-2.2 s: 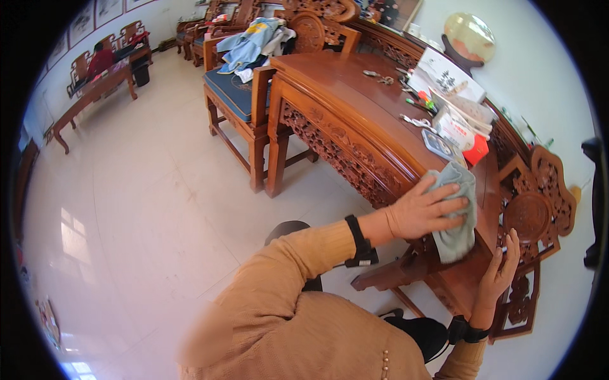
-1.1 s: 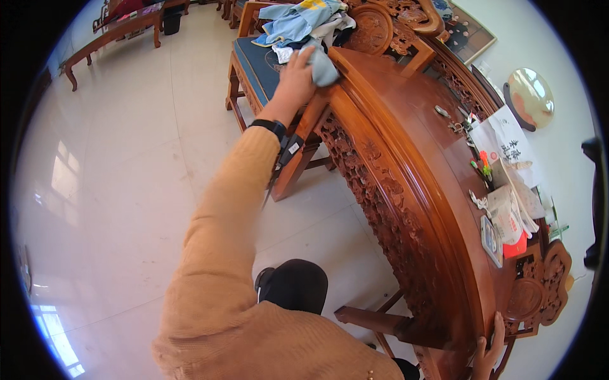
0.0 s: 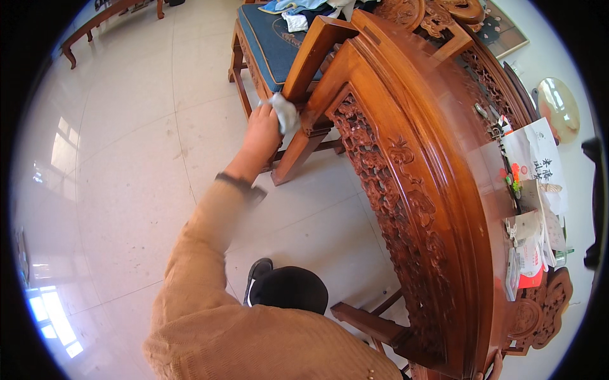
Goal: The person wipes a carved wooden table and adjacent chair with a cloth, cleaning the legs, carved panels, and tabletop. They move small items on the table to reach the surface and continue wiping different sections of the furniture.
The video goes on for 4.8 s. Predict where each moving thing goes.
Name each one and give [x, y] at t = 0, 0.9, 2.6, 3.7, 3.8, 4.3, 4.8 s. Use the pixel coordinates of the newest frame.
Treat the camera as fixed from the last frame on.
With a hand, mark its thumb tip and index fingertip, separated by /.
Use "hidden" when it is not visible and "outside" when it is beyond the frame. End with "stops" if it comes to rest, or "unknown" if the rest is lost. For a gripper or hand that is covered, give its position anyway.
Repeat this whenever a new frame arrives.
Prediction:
light blue-grey cleaning cloth: [284, 113] [294, 129] [281, 123] [206, 262] [210, 263] [248, 218] [261, 127]
left hand: [278, 125]/[281, 110] [285, 140]/[293, 120] [285, 135]/[287, 125] [205, 257]/[208, 256] [210, 253]/[213, 250] [239, 206]/[244, 202] [267, 135]/[264, 132]

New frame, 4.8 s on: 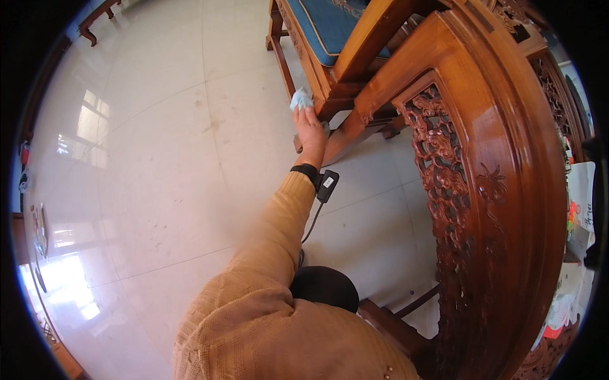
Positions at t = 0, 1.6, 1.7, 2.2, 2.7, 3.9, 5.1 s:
light blue-grey cleaning cloth: [302, 100] [300, 111] [300, 117] [302, 120] [296, 128] [306, 133] [279, 176]
left hand: [309, 110]/[305, 106] [294, 86]/[304, 90] [301, 91]/[310, 96] [301, 102]/[305, 104] [301, 105]/[302, 107] [293, 124]/[301, 119] [277, 170]/[272, 162]

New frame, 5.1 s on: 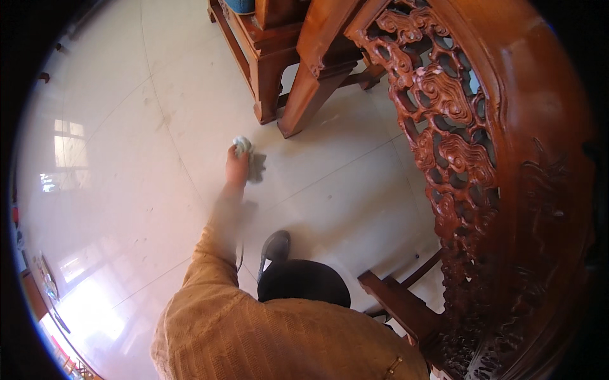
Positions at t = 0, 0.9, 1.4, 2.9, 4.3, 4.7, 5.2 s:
light blue-grey cleaning cloth: [248, 157] [272, 120] [261, 119] [282, 113] outside outside outside
left hand: [245, 152]/[238, 144] [250, 111]/[263, 103] [254, 117]/[252, 111] [272, 113]/[274, 110] outside outside outside/[477, 371]

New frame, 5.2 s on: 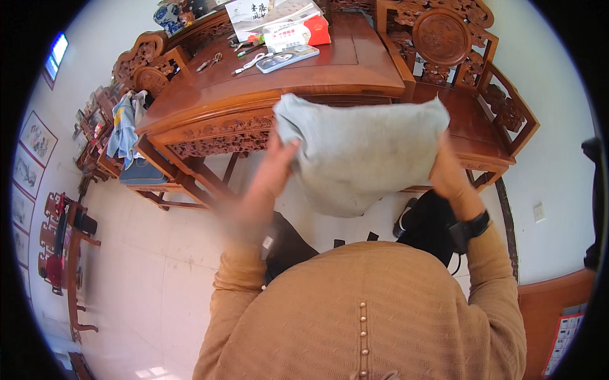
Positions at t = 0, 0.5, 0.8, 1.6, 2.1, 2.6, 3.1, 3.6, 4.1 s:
light blue-grey cleaning cloth: [360, 152] [354, 201] [370, 205] [359, 187] [348, 179] [425, 160] [430, 81] [359, 90] [374, 90]
left hand: [296, 148]/[288, 125] [305, 202]/[302, 175] [307, 207]/[312, 190] [313, 151]/[318, 156] [351, 178]/[355, 167] [325, 179]/[330, 166] [264, 209]/[262, 206] [257, 214]/[257, 212] [237, 244]/[237, 241]
right hand: [436, 143]/[415, 134] [407, 192]/[407, 173] [419, 183]/[416, 169] [410, 158]/[407, 165] [376, 182]/[367, 187] [410, 154]/[403, 148] [424, 78]/[423, 56] [365, 97]/[357, 68] [390, 88]/[373, 70]

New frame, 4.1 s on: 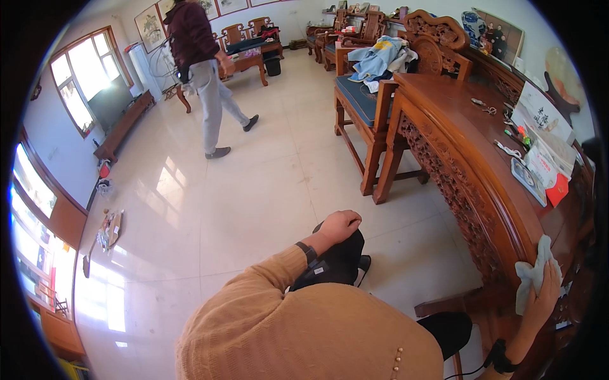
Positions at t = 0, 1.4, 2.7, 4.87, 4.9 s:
light blue-grey cleaning cloth: [535, 273] [530, 256] [505, 344] [537, 357] [538, 348]
left hand: [359, 222]/[360, 220] [412, 208]/[416, 201] [534, 221]/[546, 204] [532, 204]/[537, 186] [531, 202]/[536, 185]
right hand: [541, 285]/[549, 262] [535, 267]/[540, 245] [516, 356]/[519, 335] [534, 344]/[536, 349] [531, 337]/[533, 342]

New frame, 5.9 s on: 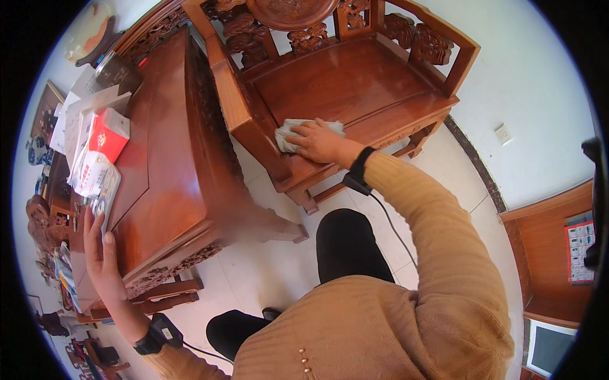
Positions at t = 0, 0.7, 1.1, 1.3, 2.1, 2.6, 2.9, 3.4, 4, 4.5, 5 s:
light blue-grey cleaning cloth: [303, 134] [418, 78] [446, 90] [405, 99] [402, 158] [360, 148] [300, 184] [293, 215] [191, 256] [195, 332] [215, 324]
left hand: [105, 233]/[100, 215] [101, 241]/[98, 222] [105, 230]/[103, 215] [110, 222]/[105, 208] [117, 212]/[108, 201] [117, 211]/[106, 201] [113, 257]/[94, 239] [201, 334]/[194, 327] [200, 336]/[196, 329] [196, 339]/[193, 321] [211, 336]/[205, 319]
right hand: [306, 142]/[297, 131] [418, 82]/[419, 79] [448, 96]/[448, 90] [408, 111]/[403, 100] [407, 150]/[406, 142] [355, 149]/[355, 148] [298, 174]/[290, 169] [290, 217]/[280, 196] [202, 256]/[193, 259] [185, 326]/[173, 327] [212, 317]/[199, 303]

